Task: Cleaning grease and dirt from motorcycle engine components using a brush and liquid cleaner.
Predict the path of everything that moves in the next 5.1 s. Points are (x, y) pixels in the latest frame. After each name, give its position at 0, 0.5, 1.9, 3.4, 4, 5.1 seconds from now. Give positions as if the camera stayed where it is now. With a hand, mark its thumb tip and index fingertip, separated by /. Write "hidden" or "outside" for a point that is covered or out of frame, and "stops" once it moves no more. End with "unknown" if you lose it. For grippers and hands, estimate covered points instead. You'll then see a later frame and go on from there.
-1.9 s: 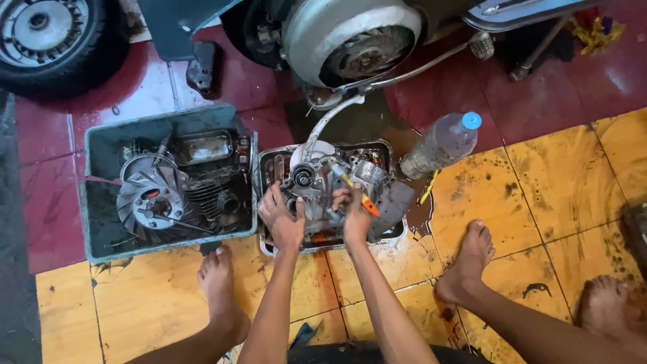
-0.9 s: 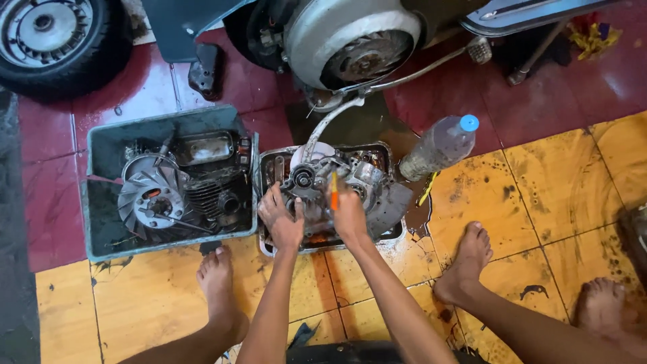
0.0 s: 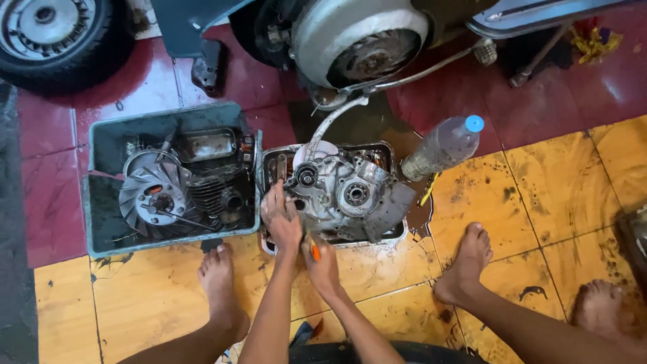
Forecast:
orange-handled cleaning brush: (311, 245) (347, 195) (360, 212) (339, 209) (328, 224) (312, 214)
left hand: (288, 202)/(281, 182) (286, 202)/(283, 185) (287, 217)/(280, 184) (300, 179)/(295, 171) (283, 179)/(274, 182) (295, 232)/(278, 208)
right hand: (301, 245)/(304, 234) (339, 201)/(338, 193) (352, 206)/(345, 200) (330, 212)/(330, 203) (319, 222)/(309, 244) (300, 217)/(300, 200)

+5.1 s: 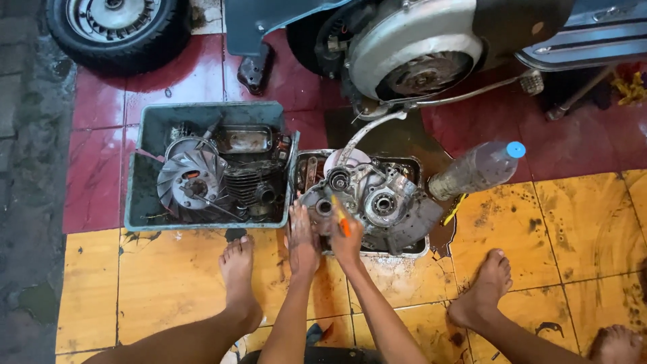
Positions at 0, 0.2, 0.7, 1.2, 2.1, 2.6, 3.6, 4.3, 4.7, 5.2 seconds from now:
orange-handled cleaning brush: (341, 215) (345, 218) (329, 222) (339, 245) (341, 223) (343, 225) (335, 222) (347, 234) (343, 219) (336, 211)
left hand: (317, 232)/(304, 207) (316, 234)/(303, 209) (318, 236)/(301, 212) (308, 232)/(300, 210) (313, 233)/(290, 199) (302, 229)/(292, 212) (303, 230)/(298, 220) (303, 231)/(301, 223) (306, 230)/(305, 222) (309, 231)/(308, 226)
right hand: (329, 217)/(331, 201) (339, 216)/(334, 205) (322, 227)/(317, 211) (326, 249)/(330, 248) (321, 219)/(322, 231) (331, 224)/(332, 244) (325, 222)/(323, 238) (333, 235)/(340, 248) (336, 219)/(335, 205) (324, 214)/(328, 205)

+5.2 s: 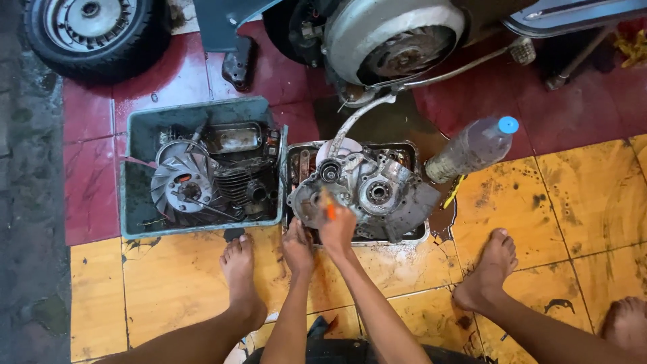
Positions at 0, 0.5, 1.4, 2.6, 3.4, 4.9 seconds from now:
orange-handled cleaning brush: (328, 203) (324, 204) (353, 230) (380, 193) (330, 236) (370, 197)
right hand: (315, 207)/(320, 198) (309, 203)/(313, 215) (341, 226)/(347, 244) (362, 186)/(350, 202) (313, 231)/(324, 249) (351, 199)/(360, 211)

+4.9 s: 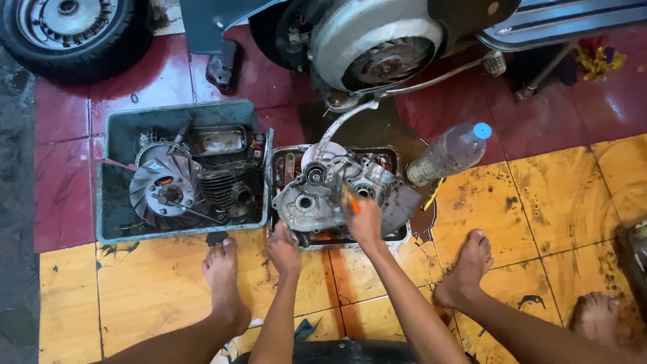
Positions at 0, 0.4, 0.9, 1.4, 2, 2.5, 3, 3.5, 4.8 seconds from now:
orange-handled cleaning brush: (352, 201) (315, 242) (383, 227) (384, 204) (335, 237) (365, 228) (380, 213) (386, 200) (402, 199)
left hand: (284, 227)/(286, 225) (283, 222)/(282, 219) (304, 217)/(275, 214) (339, 210)/(329, 190) (313, 223)/(303, 205) (311, 219)/(302, 200) (342, 213)/(335, 194) stops
right hand: (334, 204)/(342, 215) (317, 252)/(322, 252) (382, 215)/(356, 236) (375, 199)/(369, 198) (324, 241)/(332, 229) (360, 228)/(344, 242) (367, 204)/(359, 222) (372, 205)/(378, 216) (384, 188)/(373, 208)

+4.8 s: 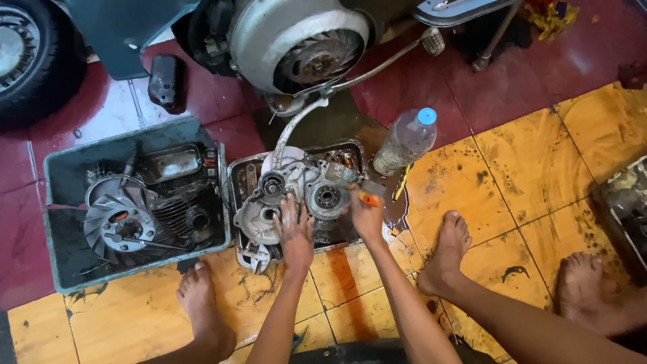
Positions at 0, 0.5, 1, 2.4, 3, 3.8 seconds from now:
orange-handled cleaning brush: (364, 197) (359, 193) (343, 199) (374, 223) (387, 216) (385, 219)
right hand: (345, 189)/(336, 210) (343, 194)/(347, 207) (346, 212)/(346, 215) (367, 211)/(356, 227) (375, 206)/(363, 222) (369, 220)/(370, 235)

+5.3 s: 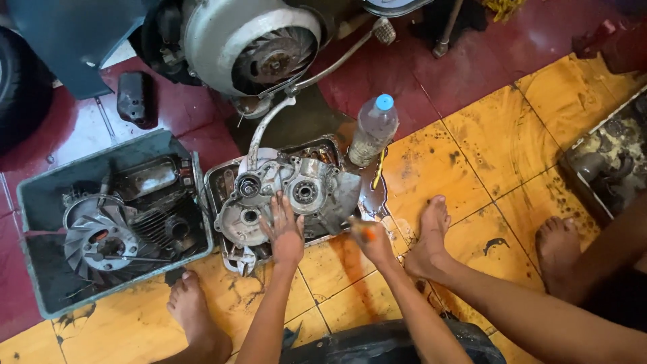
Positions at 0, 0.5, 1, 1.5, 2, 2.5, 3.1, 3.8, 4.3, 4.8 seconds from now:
orange-handled cleaning brush: (361, 230) (354, 235) (354, 238) (351, 218) (377, 201) (368, 224) (330, 252) (331, 249) (313, 256) (313, 247)
left hand: (300, 218)/(284, 199) (313, 220)/(282, 199) (319, 222)/(283, 198) (321, 221)/(284, 198) (321, 221)/(283, 198) (320, 221)/(283, 199) (299, 234)/(282, 209) (295, 235)/(280, 210) stops
right hand: (349, 231)/(353, 234) (342, 243)/(340, 237) (346, 243)/(344, 240) (340, 223)/(345, 225) (364, 195)/(358, 186) (358, 220)/(353, 214) (314, 249)/(315, 245) (320, 247)/(318, 243) (304, 254)/(302, 252) (301, 250)/(299, 245)

